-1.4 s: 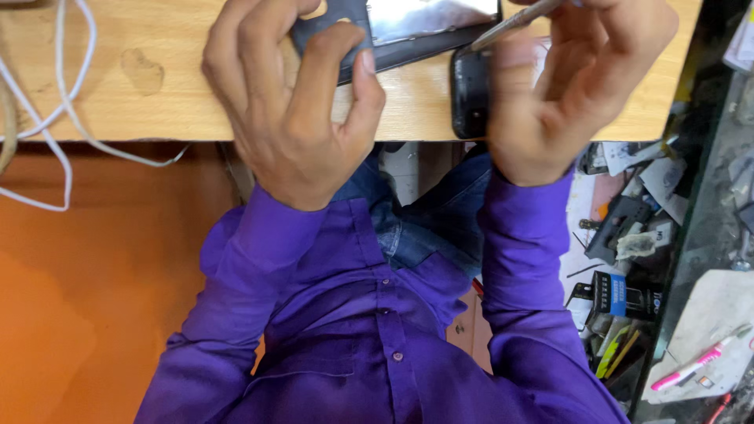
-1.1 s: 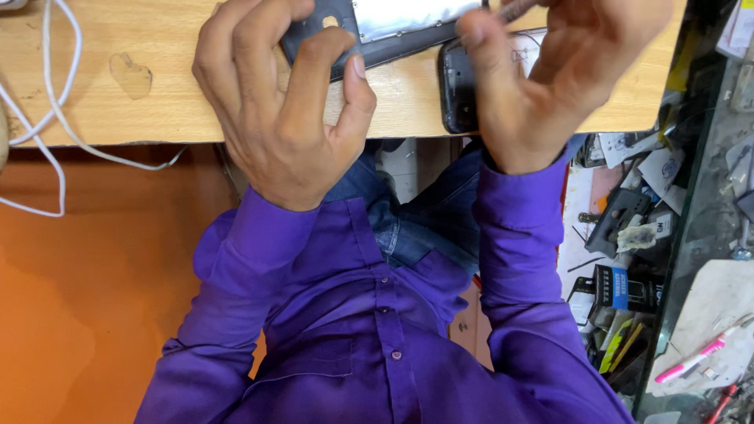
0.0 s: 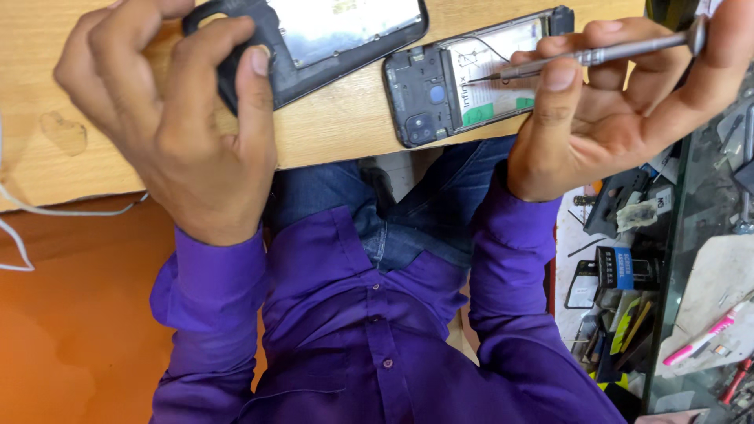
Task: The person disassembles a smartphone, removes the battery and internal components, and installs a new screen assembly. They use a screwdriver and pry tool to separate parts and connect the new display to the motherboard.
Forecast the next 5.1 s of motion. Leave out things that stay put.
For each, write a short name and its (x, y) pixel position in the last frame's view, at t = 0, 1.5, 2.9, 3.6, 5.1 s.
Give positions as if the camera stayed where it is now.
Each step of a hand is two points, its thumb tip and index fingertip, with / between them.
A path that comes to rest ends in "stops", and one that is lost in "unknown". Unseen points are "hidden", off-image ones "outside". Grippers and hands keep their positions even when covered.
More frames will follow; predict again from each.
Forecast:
opened Infinix smartphone body: (477, 78) (460, 92) (514, 75) (516, 103) (505, 82)
silver precision screwdriver: (595, 55) (509, 126) (652, 13) (653, 56) (632, 53)
dark phone back cover: (309, 49) (293, 43) stops
black motherboard cover with camera lens: (418, 94) (411, 108) (416, 85) hidden (424, 71)
small black loudspeaker module: (562, 21) (559, 80) (656, 76) hidden hidden
left hand: (248, 91)/(244, 60) (396, 171)/(407, 137) (411, 127)/(405, 23) (468, 112)/(400, 67) (439, 93)/(417, 38)
right hand: (580, 59)/(746, 51) (466, 135)/(489, 123) (594, 99)/(622, 46) (567, 113)/(600, 85) (552, 106)/(577, 79)

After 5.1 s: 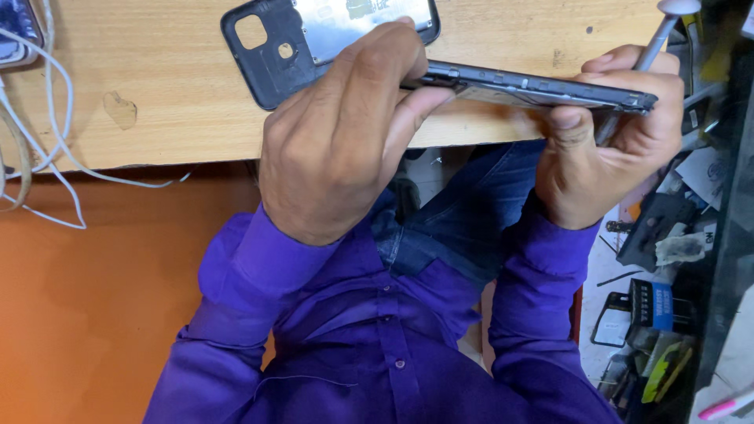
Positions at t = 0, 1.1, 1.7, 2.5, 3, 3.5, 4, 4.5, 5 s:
opened Infinix smartphone body: (524, 90) (530, 103) (527, 100) (537, 79) (532, 67) (525, 78) (518, 87) (497, 105) (491, 117)
silver precision screwdriver: (647, 59) (655, 75) (647, 76) (666, 32) (664, 15) (656, 24) (644, 30) (623, 80) (659, 117)
black motherboard cover with camera lens: (434, 78) hidden hidden (301, 86) (284, 61) (291, 66) (293, 43) stops
small black loudspeaker module: hidden hidden hidden (659, 80) (659, 72) (643, 78) (639, 79) (599, 71) (579, 107)
left hand: (435, 97)/(403, 46) (425, 104)/(409, 68) (430, 113)/(413, 95) (255, 42)/(212, 15) unknown
right hand: (556, 112)/(593, 86) (551, 124)/(598, 92) (539, 121)/(591, 91) (605, 98)/(619, 61) (603, 90)/(618, 51) (602, 97)/(608, 64) (602, 99)/(604, 66) (576, 90)/(601, 43) (595, 127)/(630, 96)

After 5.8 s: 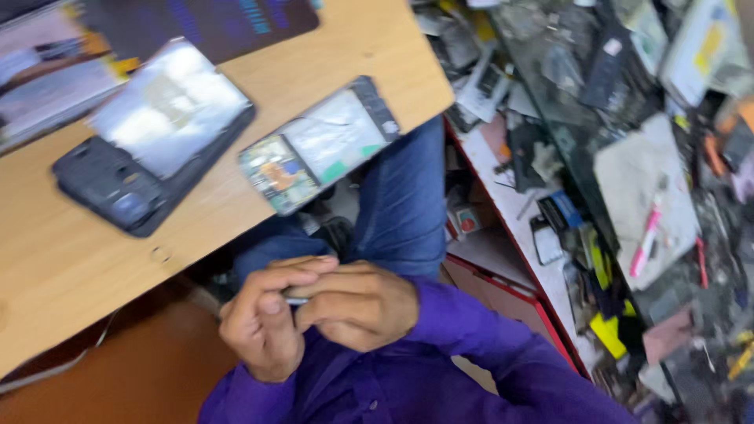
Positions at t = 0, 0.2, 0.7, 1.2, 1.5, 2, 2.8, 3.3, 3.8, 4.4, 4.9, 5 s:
opened Infinix smartphone body: (320, 144) (320, 144) (290, 172) (272, 185) (273, 185) (297, 169) (288, 183) (287, 169) (287, 169) (297, 164) stops
silver precision screwdriver: (295, 299) (227, 308) hidden hidden hidden (242, 281) (289, 308) (316, 323) (450, 172) (431, 138) (421, 140) (411, 153)
small black loudspeaker module: (377, 107) (377, 107) hidden hidden hidden (360, 128) (359, 151) (356, 145) stops
left hand: (270, 304)/(297, 277) (245, 284)/(263, 272) (288, 240)/(255, 207) (281, 241)/(251, 216) (278, 241)/(252, 218) (289, 263)/(270, 209) (282, 236)/(236, 191) (327, 296)/(327, 259) (362, 241)/(336, 196) (317, 207)/(304, 192) stops
right hand: (316, 329)/(300, 325) (350, 278)/(337, 259) (331, 195)/(295, 193) (340, 213)/(287, 204) (333, 190)/(302, 173) (365, 183)/(376, 148) (373, 194)/(335, 118) (352, 310)/(344, 281) (416, 202)/(446, 174) (405, 151)/(478, 117) (397, 153)/(465, 121) (392, 165)/(446, 137)

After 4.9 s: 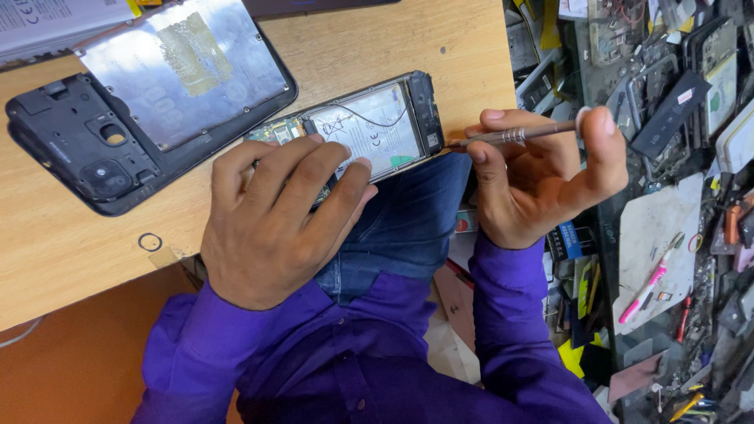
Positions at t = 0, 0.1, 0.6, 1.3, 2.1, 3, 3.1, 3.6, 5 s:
opened Infinix smartphone body: (353, 132) (353, 130) (352, 136) (281, 157) (267, 162) (326, 145) (326, 145) (326, 145) (326, 162)
silver precision screwdriver: (518, 134) (507, 150) (515, 147) (498, 140) (574, 88) (166, 47) (181, 35) (488, 30) (393, 20)
small black loudspeaker module: (426, 113) (426, 113) (426, 113) (426, 113) (426, 113) (73, 167) (80, 162) (108, 135) (108, 135)
left hand: (369, 190)/(358, 168) (369, 190)/(358, 167) (367, 195)/(357, 173) (431, 169)/(422, 68) (435, 161)/(419, 70) (85, 224)/outside (77, 219)/outside (208, 243)/(178, 236) (277, 242)/(253, 224)
right hand: (474, 140)/(597, 129) (468, 155)/(576, 147) (510, 158)/(572, 132) (499, 140)/(588, 119) (566, 113)/(686, 97) (116, 132)/outside (141, 120)/(22, 16) (464, 88)/(457, 64) (328, 152)/(317, 135)

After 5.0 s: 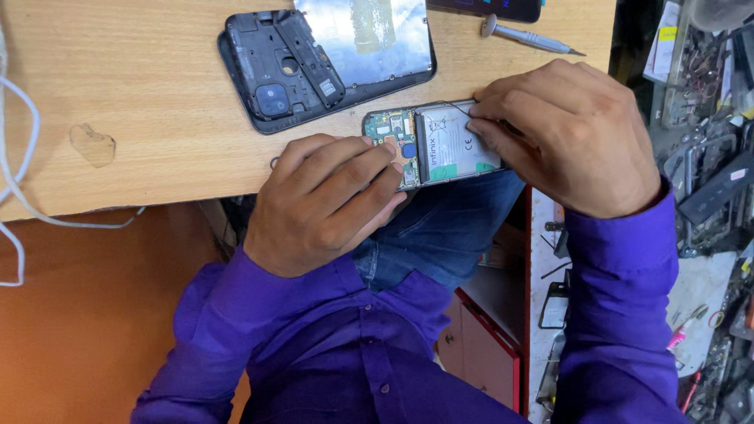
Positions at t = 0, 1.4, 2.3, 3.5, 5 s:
opened Infinix smartphone body: (442, 144) (450, 143) (449, 147) (444, 146) (417, 155)
left hand: (396, 196)/(398, 170) (448, 210)/(443, 118) (451, 191)/(459, 105) (447, 190)/(459, 105) (415, 196)/(401, 154)
right hand: (479, 127)/(484, 108) (540, 87)/(549, 87) (549, 103)/(564, 108) (578, 115)/(580, 120) (545, 148)/(525, 134)

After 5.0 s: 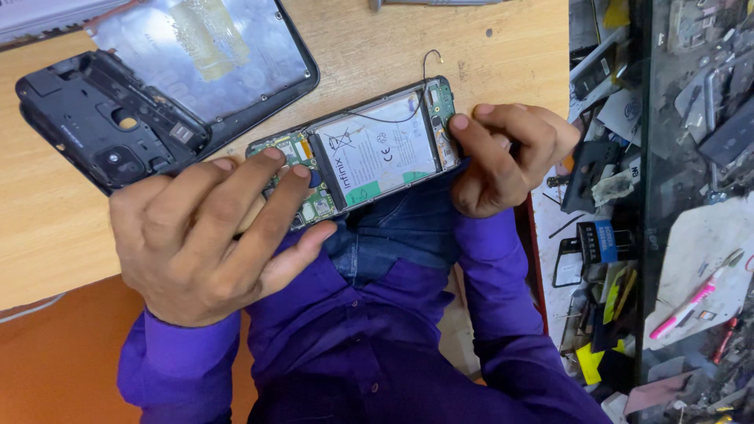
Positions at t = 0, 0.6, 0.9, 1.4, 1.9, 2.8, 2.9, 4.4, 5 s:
opened Infinix smartphone body: (359, 153) (361, 154) (371, 153) (384, 156) (384, 156) (377, 155) (370, 145) (358, 148) (359, 147)
small black loudspeaker module: (155, 106) (155, 106) (155, 106) (155, 106) (135, 94) (495, 38) (544, 38) (481, 161) (481, 160)
left hand: (324, 228)/(291, 186) (324, 222)/(292, 183) (321, 227)/(288, 187) (302, 259)/(259, 243) (273, 267)/(237, 256) (288, 233)/(255, 232) (281, 232)/(250, 228) (289, 219)/(256, 226) (292, 220)/(257, 227)
right hand: (489, 130)/(458, 118) (476, 127)/(456, 119) (533, 106)/(520, 90) (260, 104)/(223, 94) (132, 150)/(78, 86) (540, 44)/(477, 22) (591, 42)/(539, 11) (492, 184)/(453, 128) (492, 179)/(457, 130)

